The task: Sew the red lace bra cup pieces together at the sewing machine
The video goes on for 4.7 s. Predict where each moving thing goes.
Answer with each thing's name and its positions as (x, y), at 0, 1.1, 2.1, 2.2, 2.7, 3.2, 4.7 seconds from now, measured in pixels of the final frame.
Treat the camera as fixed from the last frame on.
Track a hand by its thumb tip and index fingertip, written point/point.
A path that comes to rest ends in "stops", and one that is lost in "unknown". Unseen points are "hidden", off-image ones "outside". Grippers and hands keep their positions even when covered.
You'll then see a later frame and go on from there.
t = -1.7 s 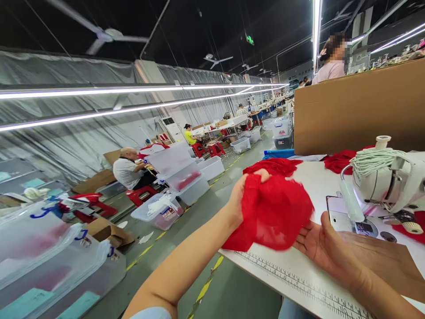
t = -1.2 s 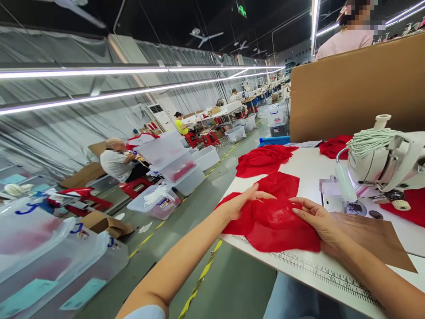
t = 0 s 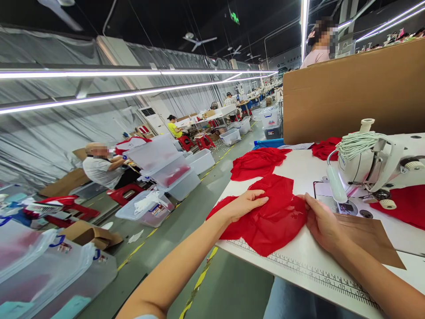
red sheer fabric bra cup piece: (274, 224) (290, 218) (306, 238) (307, 240) (309, 243) (311, 242) (316, 231)
left hand: (272, 199)/(268, 205) (277, 196)/(281, 200) (252, 212)/(258, 211) (253, 210)/(260, 210) (279, 217)/(270, 219) (278, 221)/(274, 215) (323, 266)/(315, 251)
right hand: (301, 195)/(296, 199) (304, 195)/(305, 200) unknown

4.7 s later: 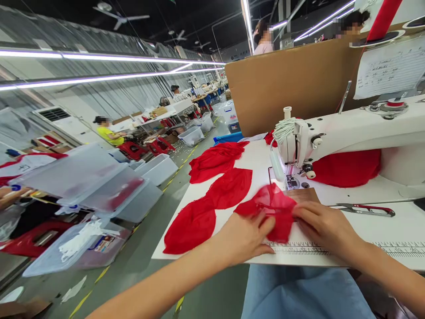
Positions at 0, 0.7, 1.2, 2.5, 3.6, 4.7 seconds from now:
red sheer fabric bra cup piece: (269, 211) (274, 203) (275, 207) (273, 197) (270, 194) (268, 187)
left hand: (275, 239)/(270, 228) (269, 199)/(280, 192) (280, 193)/(284, 192) (281, 190)/(284, 189) (281, 190)/(286, 191) (281, 203)/(290, 196)
right hand: (299, 214)/(291, 218) (306, 220)/(295, 218) (312, 196)/(299, 196) (300, 210)/(290, 207) (304, 213)/(301, 218) (305, 217)/(300, 225)

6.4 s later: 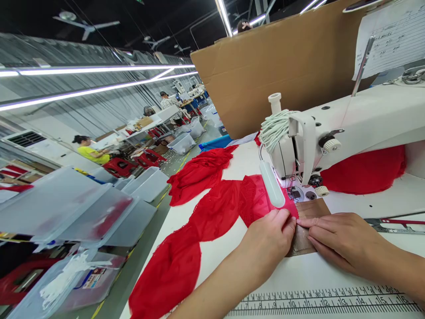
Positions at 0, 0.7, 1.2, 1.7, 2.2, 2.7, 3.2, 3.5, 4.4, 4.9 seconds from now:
red sheer fabric bra cup piece: (264, 200) (262, 197) (261, 195) (260, 194) (260, 193) (259, 195) (267, 218) (274, 230) (267, 233) (267, 233)
left hand: (288, 231)/(290, 227) (286, 218)/(292, 208) (287, 210)/(292, 209) (290, 211)/(292, 206) (284, 213)/(292, 200) (245, 209)/(256, 210) (289, 260)/(286, 253) (280, 222)/(277, 208) (279, 227)/(293, 209) (283, 226)/(294, 209)
right hand: (312, 235)/(309, 242) (307, 221)/(297, 219) (308, 215)/(298, 214) (307, 217)/(296, 215) (308, 217)/(296, 214) (308, 217)/(300, 218) (313, 222)/(297, 217) (312, 221)/(299, 222) (312, 227)/(302, 228) (310, 229)/(304, 237)

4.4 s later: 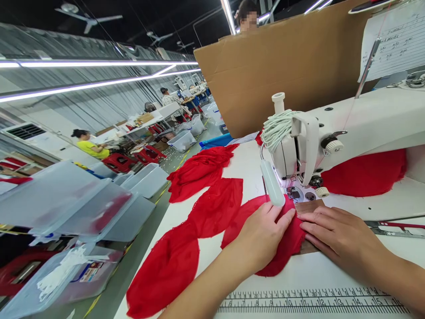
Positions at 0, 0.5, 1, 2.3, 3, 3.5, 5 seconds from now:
red sheer fabric bra cup piece: (266, 232) (265, 233) (264, 230) (259, 219) (259, 211) (262, 208) (277, 275)
left hand: (277, 227)/(292, 210) (282, 226)/(293, 210) (283, 224)/(292, 207) (283, 220)/(289, 208) (272, 209)/(285, 198) (279, 210)/(282, 203) (248, 229)/(251, 232)
right hand: (311, 227)/(301, 229) (309, 230)/(303, 237) (309, 227)/(303, 234) (311, 223)/(299, 224) (307, 221)/(293, 214) (313, 226)/(294, 218) unknown

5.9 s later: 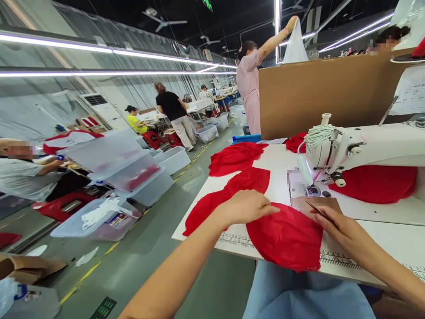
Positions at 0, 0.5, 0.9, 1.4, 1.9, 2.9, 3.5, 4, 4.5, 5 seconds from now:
red sheer fabric bra cup piece: (287, 237) (289, 240) (290, 239) (291, 241) (289, 239) (302, 240) (298, 233) (294, 233) (295, 235) (289, 236)
red and black thread snips: (324, 215) (321, 215) (325, 219) (318, 216) (330, 216) (351, 231) (346, 218) (310, 284) (308, 298) (313, 297)
left hand: (281, 208)/(269, 216) (291, 212)/(288, 212) (305, 213)/(301, 214) (311, 220)/(306, 217) (308, 212)/(300, 210) (288, 211)/(285, 225) (291, 198)/(293, 203) (297, 203)/(287, 203) (308, 200)/(294, 203) (302, 211)/(296, 208)
right hand: (314, 215)/(305, 211) (308, 216)/(306, 211) (308, 214)/(304, 215) (308, 215)/(300, 221) (310, 218)/(307, 216) (338, 228)/(333, 222) (329, 212)/(325, 208) (318, 273)/(291, 258) (311, 277)/(288, 269) (320, 276)/(292, 266)

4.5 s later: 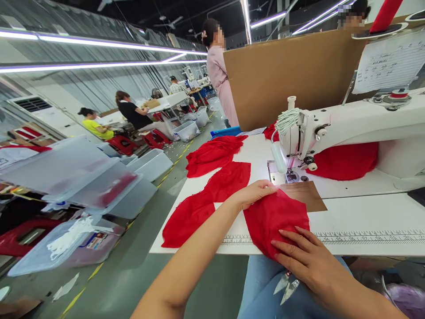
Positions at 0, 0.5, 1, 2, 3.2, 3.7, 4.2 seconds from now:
red sheer fabric bra cup piece: (276, 223) (272, 225) (273, 227) (274, 233) stops
red and black thread snips: (288, 284) (289, 286) (310, 199) (309, 207) (308, 208) (305, 208) (309, 210)
left hand: (285, 188)/(275, 192) (283, 198)/(277, 196) (283, 197)/(282, 198) (300, 206)/(296, 204) (303, 207)/(295, 208) (306, 212)/(298, 212) (300, 209)/(299, 211)
right hand: (294, 260)/(273, 257) (301, 259)/(274, 255) (291, 201)/(291, 204) (308, 206)/(300, 204) (304, 206)/(297, 204) (302, 208)/(296, 204) (306, 210)/(299, 205)

